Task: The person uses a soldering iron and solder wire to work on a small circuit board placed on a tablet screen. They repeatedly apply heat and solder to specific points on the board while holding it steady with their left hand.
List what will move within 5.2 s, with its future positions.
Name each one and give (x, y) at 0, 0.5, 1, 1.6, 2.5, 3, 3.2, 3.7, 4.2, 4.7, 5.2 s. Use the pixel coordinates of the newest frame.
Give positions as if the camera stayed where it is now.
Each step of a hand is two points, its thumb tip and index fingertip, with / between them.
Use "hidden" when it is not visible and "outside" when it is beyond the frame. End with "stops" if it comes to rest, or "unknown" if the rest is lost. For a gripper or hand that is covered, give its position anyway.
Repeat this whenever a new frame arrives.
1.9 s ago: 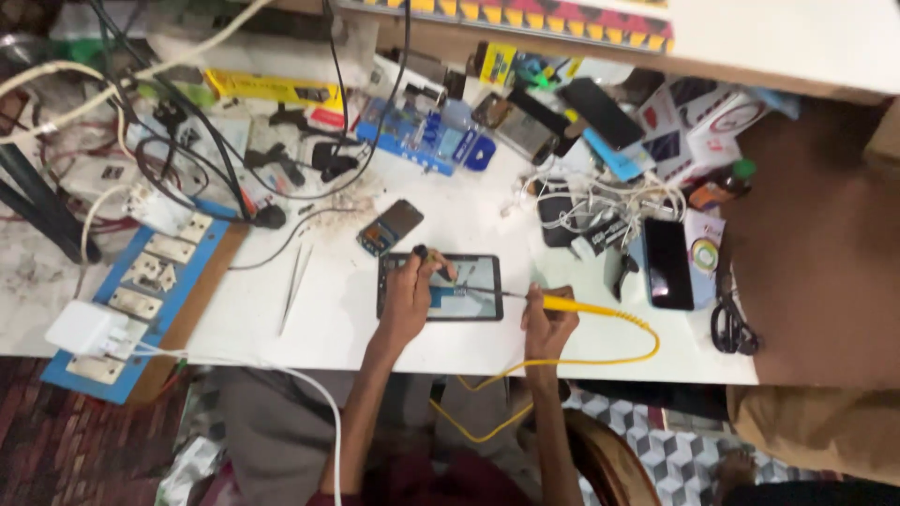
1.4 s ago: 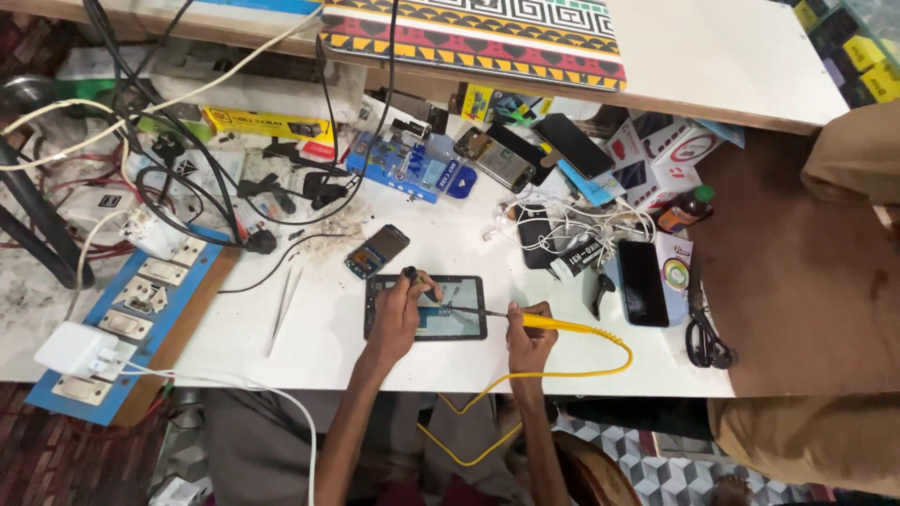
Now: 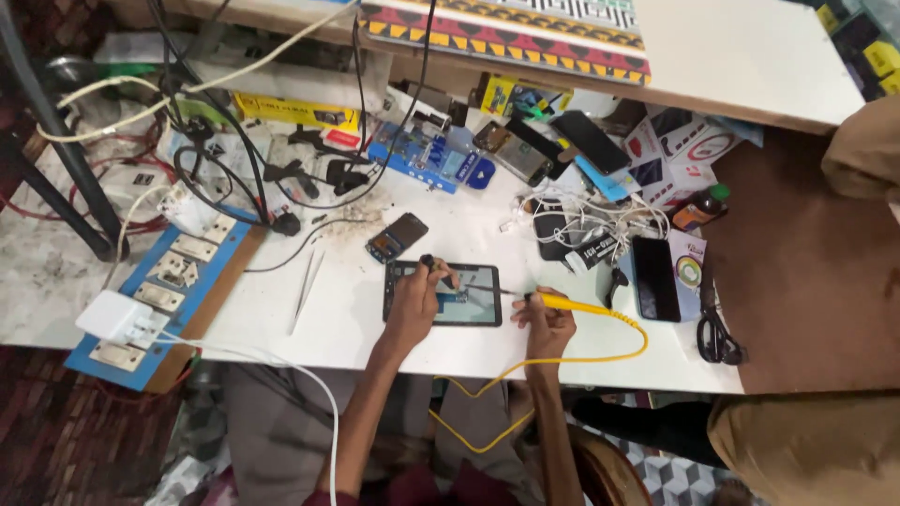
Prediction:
small blue circuit board: (447, 299) (443, 302) (444, 299) (441, 301) (437, 301) (432, 299) (430, 301) (434, 299) (444, 292) (422, 288) (401, 285)
black and green precision screwdriver: (435, 268) (431, 270) (431, 271) (429, 271) (422, 269) (384, 279) (374, 285) (379, 281) (445, 287) (450, 276) (379, 302)
left hand: (434, 273)/(445, 269) (433, 270)/(443, 269) (431, 273)/(443, 269) (431, 272)/(440, 273) (422, 269)/(436, 268) (385, 278)/(397, 278) (371, 278)/(384, 280) (381, 276)/(390, 276) (448, 294)/(440, 278) (445, 287)/(438, 277) (377, 278)/(378, 286)
right hand: (536, 295)/(536, 288) (553, 296)/(541, 307) (552, 294)/(542, 303) (542, 293)/(536, 305) (535, 295)/(532, 304) (539, 295)/(536, 304) (539, 295)/(539, 304) (529, 293)/(529, 300) (548, 293)/(541, 303) stops

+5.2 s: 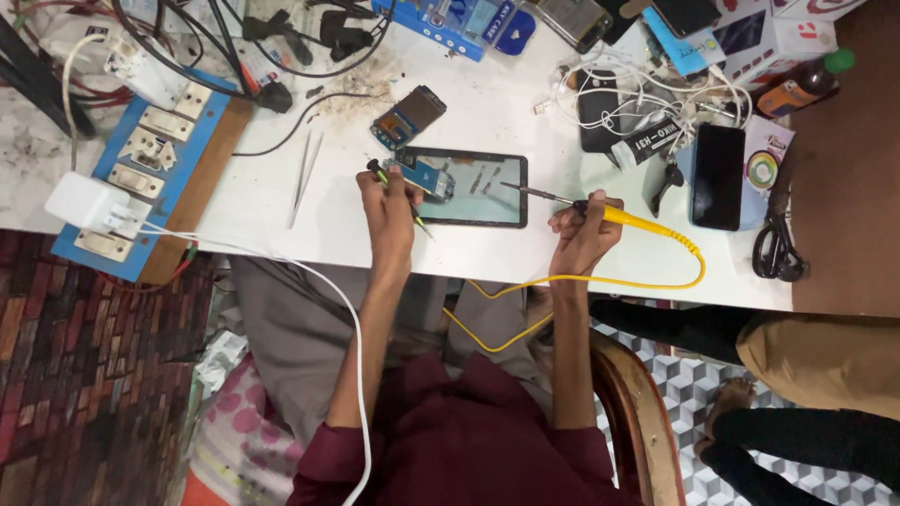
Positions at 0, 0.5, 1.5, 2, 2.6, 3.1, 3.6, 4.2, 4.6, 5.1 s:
yellow soldering iron: (606, 212) (608, 214) (566, 208) (567, 209) (566, 206) (566, 208) (569, 211) stops
small blue circuit board: (423, 177) (420, 191) (443, 194) (440, 195) (436, 193) (439, 194) (444, 191) (449, 193) stops
black and green precision screwdriver: (398, 195) (394, 224) (409, 167) (404, 165) (401, 167) (407, 168) (411, 165) (420, 166) stops
left hand: (395, 167)/(397, 177) (393, 191)/(394, 203) (409, 160)/(417, 162) (404, 159)/(412, 162) (404, 163)/(414, 163) (408, 164)/(422, 162) (414, 162)/(426, 162) (422, 164)/(433, 163) stops
right hand: (602, 193)/(590, 207) (603, 196)/(591, 209) (545, 201)/(549, 200) (548, 202)/(552, 202) (549, 198)/(551, 197) (544, 202)/(547, 198) (542, 200)/(544, 207) (548, 192)/(554, 201) (553, 197)/(553, 205) (555, 194)/(560, 199)

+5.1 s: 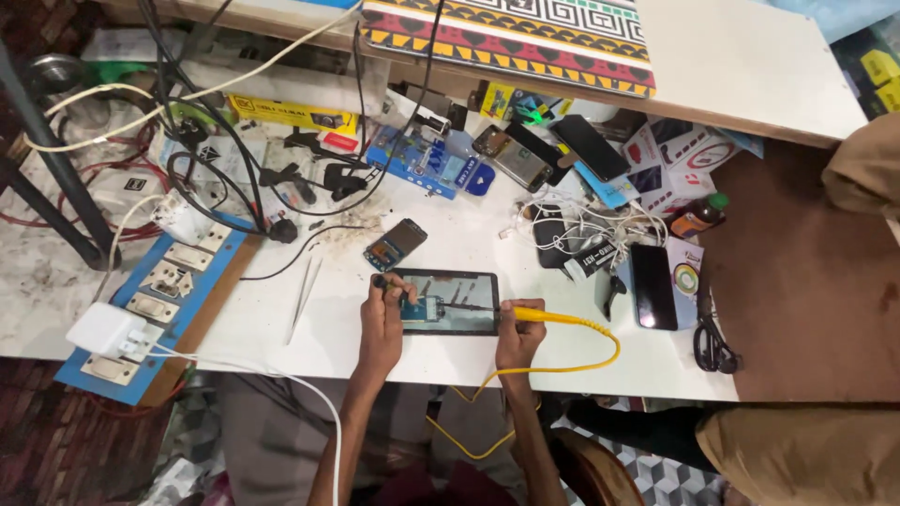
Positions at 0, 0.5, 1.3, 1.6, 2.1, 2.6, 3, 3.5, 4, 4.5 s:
right hand: (506, 302)/(511, 307) (506, 297)/(507, 307) (509, 301)/(512, 308) (528, 302)/(526, 304) (527, 305)/(524, 306) (509, 302)/(513, 308) (496, 303)/(504, 306) stops

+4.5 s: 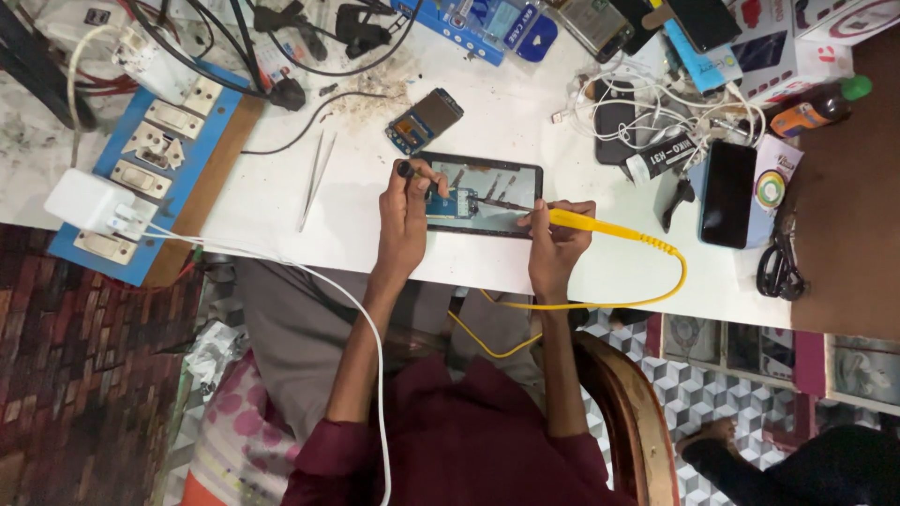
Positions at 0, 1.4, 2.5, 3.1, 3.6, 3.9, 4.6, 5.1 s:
yellow soldering iron: (564, 218) (581, 217) (572, 222) (579, 222) (574, 219) (565, 221) (542, 180) (544, 175)
small blue circuit board: (446, 202) (447, 207) (463, 204) (467, 200) (471, 197) (475, 203) hidden hidden
black and green precision screwdriver: (418, 177) (418, 178) (438, 161) (444, 162) (446, 162) (440, 162) (527, 185) (520, 175)
left hand: (423, 174)/(434, 178) (422, 176)/(435, 178) (442, 160)/(454, 161) (446, 160)/(455, 164) (448, 160)/(457, 167) (445, 158)/(452, 167) (560, 201)/(538, 163) (553, 187)/(527, 161)
right hand: (540, 203)/(556, 211) (564, 200)/(568, 206) (552, 202)/(566, 210) (557, 203)/(568, 211) (550, 203)/(565, 212) (541, 202)/(554, 213) (510, 195)/(517, 183) (704, 166)/(768, 179)

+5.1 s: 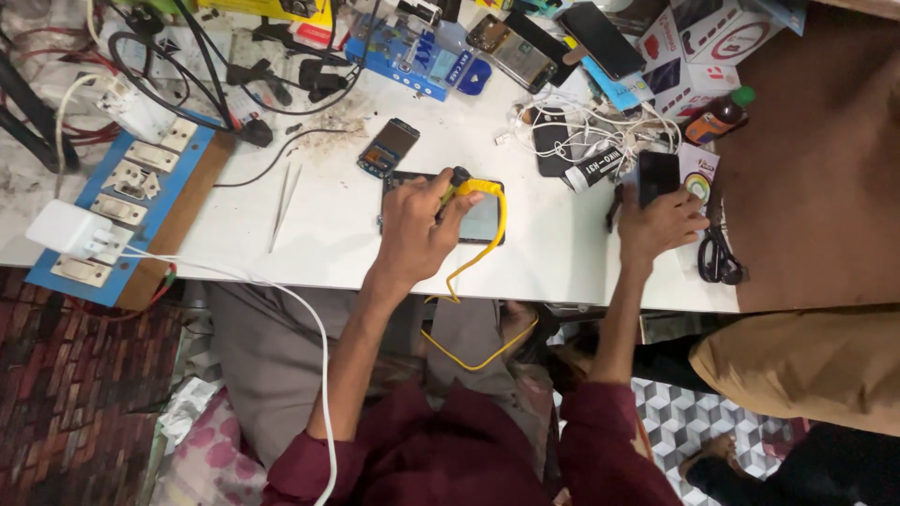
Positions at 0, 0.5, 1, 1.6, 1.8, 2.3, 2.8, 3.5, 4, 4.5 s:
yellow soldering iron: (471, 187) (461, 180) (455, 184) (460, 184) (473, 182) (486, 199) (474, 202) (541, 214) (554, 223) (538, 228)
black and green precision screwdriver: (451, 188) (441, 183) (437, 185) (441, 188) (455, 185) (472, 197) (461, 251) (437, 357) (353, 194) (385, 189)
left hand: (478, 196)/(457, 178) (466, 189)/(457, 190) (462, 189)/(457, 188) (466, 192)/(452, 182) (482, 194)/(461, 176) (479, 208)/(473, 192) (490, 374)/(497, 351) (439, 373)/(458, 334) (336, 182)/(350, 180) (381, 186)/(389, 181)
right hand: (627, 185)/(682, 191) (639, 201)/(685, 205) (636, 201)/(681, 213) (635, 232)/(643, 230) (443, 367)/(414, 339) (456, 218)/(462, 194) (446, 195)/(457, 198) (530, 205)/(531, 195) (549, 211)/(535, 210) (523, 214)/(518, 220)

